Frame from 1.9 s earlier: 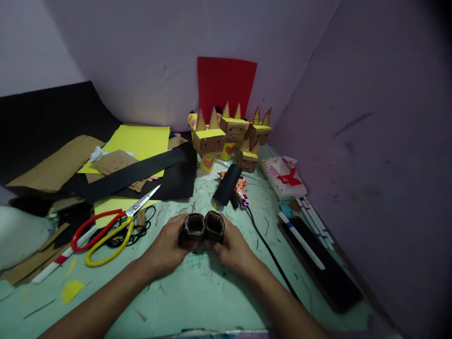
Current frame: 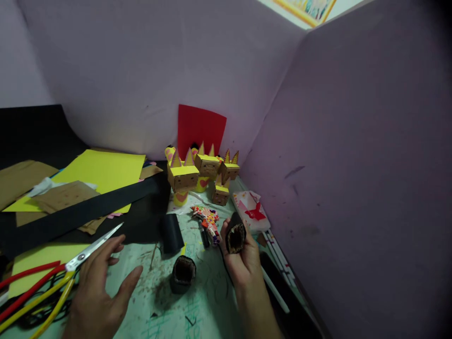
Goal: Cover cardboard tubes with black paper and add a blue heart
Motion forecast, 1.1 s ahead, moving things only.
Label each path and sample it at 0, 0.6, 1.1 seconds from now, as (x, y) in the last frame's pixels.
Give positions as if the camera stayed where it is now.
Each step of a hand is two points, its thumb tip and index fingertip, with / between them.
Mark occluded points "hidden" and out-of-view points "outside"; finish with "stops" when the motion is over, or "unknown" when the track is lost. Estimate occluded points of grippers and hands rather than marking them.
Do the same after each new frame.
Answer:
black paper-covered tube: (235, 234) (220, 244) (222, 241)
left hand: (138, 263)/(124, 237) (153, 293)/(152, 269) (153, 293)/(157, 275)
right hand: (240, 214)/(238, 221) (229, 220)/(227, 224) (232, 218)/(230, 225)

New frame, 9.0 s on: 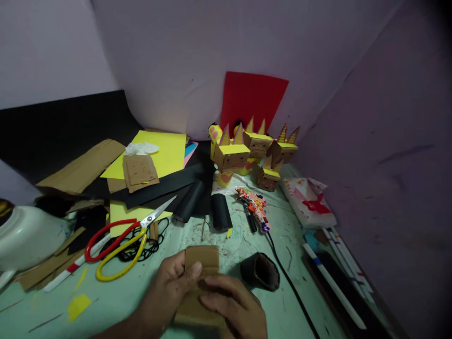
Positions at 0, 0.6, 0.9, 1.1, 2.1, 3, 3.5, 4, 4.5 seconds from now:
brown cardboard piece: (201, 286) (205, 277) (204, 270) (203, 275) (213, 278) (211, 267) (209, 270) (208, 275) (217, 271)
left hand: (210, 260)/(209, 267) (203, 266)/(216, 251) (207, 263)/(212, 264) (204, 272)/(208, 266) (193, 288)/(224, 273) (205, 276)/(198, 293) (200, 277)/(185, 294) (198, 281)/(181, 300) (198, 266)/(191, 262)
right hand: (215, 312)/(200, 300) (211, 281)/(206, 299) (212, 283)/(203, 298) (213, 288)/(205, 304) (213, 274)/(205, 282) (221, 273)/(207, 281) (216, 274)/(212, 281) (217, 281)/(214, 291) (226, 272)/(226, 291)

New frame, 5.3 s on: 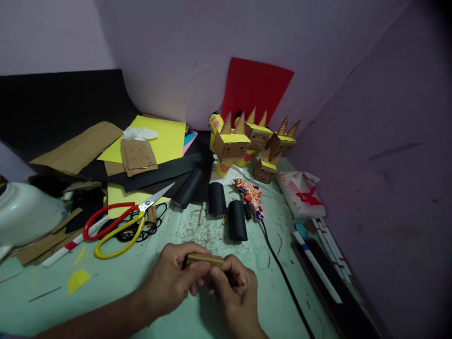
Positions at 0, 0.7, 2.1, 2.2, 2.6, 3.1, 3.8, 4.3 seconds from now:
black paper-covered tube: (188, 188) (188, 188) (188, 188) (188, 188) (197, 181) (200, 230) (203, 237) (201, 238)
brown cardboard piece: (206, 261) (201, 262) (217, 248) (224, 242) (263, 235) (251, 241) (231, 244) (220, 233)
left hand: (214, 261)/(212, 266) (211, 260)/(209, 270) (194, 227)/(188, 230) (191, 200)/(180, 189) (196, 196)/(191, 174) (190, 238)/(211, 215) (181, 248)/(217, 222) (200, 253)/(218, 226)
right hand: (213, 265)/(217, 285) (206, 272)/(209, 292) (224, 253)/(220, 270) (233, 250)/(227, 263) (274, 246)/(267, 254) (262, 254)/(258, 266) (253, 258)/(236, 261) (224, 243)/(221, 256)

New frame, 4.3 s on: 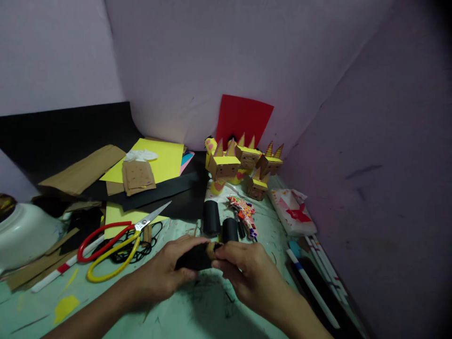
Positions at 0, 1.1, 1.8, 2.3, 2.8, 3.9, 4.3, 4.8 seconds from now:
black paper-covered tube: (195, 257) (192, 257) (191, 246) (191, 250) (193, 252) (194, 257) (180, 233) (192, 264)
brown cardboard piece: (212, 250) (205, 249) (201, 238) (205, 244) (207, 244) (204, 262) (188, 221) (200, 256)
left hand: (194, 273)/(211, 244) (201, 272)/(210, 257) (194, 260)/(201, 236) (193, 259)/(202, 236) (199, 266)/(206, 242) (180, 254)/(202, 241) (188, 247)/(188, 223) (193, 294)/(208, 265)
right hand: (216, 261)/(213, 274) (217, 269)/(204, 267) (218, 261)/(214, 240) (205, 268)/(204, 254) (206, 260)/(203, 258) (267, 239)/(265, 239) (235, 254)/(234, 247) (206, 298)/(197, 272)

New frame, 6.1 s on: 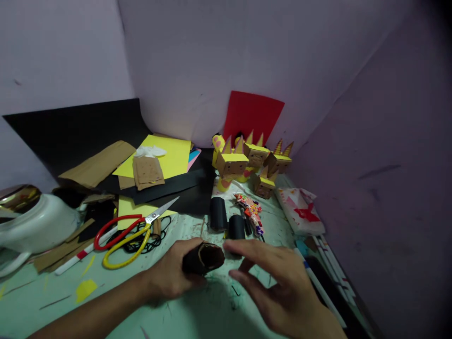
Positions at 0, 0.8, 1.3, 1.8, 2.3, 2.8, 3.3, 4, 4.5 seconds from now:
black paper-covered tube: (203, 259) (216, 250) (211, 251) (206, 249) (204, 247) (201, 242) (199, 240) (200, 246) (202, 247)
brown cardboard piece: (210, 256) (224, 251) (237, 246) (221, 255) (216, 252) (214, 248) (213, 244) (214, 252) (215, 254)
floral-patterned hot glue gun: (250, 210) (250, 210) (250, 210) (250, 210) (250, 210) (250, 207) (289, 212) (250, 225) (250, 226)
left hand: (202, 283)/(208, 263) (212, 269)/(214, 238) (202, 268)/(211, 242) (195, 254)/(205, 239) (189, 247)/(203, 232) (187, 240)/(198, 226) (187, 240)/(199, 227) (193, 246)/(201, 232) (191, 248)/(201, 233)
right hand: (233, 270)/(223, 242) (207, 258)/(219, 225) (226, 255)/(227, 226) (256, 265)/(263, 243) (262, 237)/(264, 233) (250, 219)/(254, 224) (259, 228)/(266, 231) (227, 246)/(232, 249) (228, 249)/(233, 252)

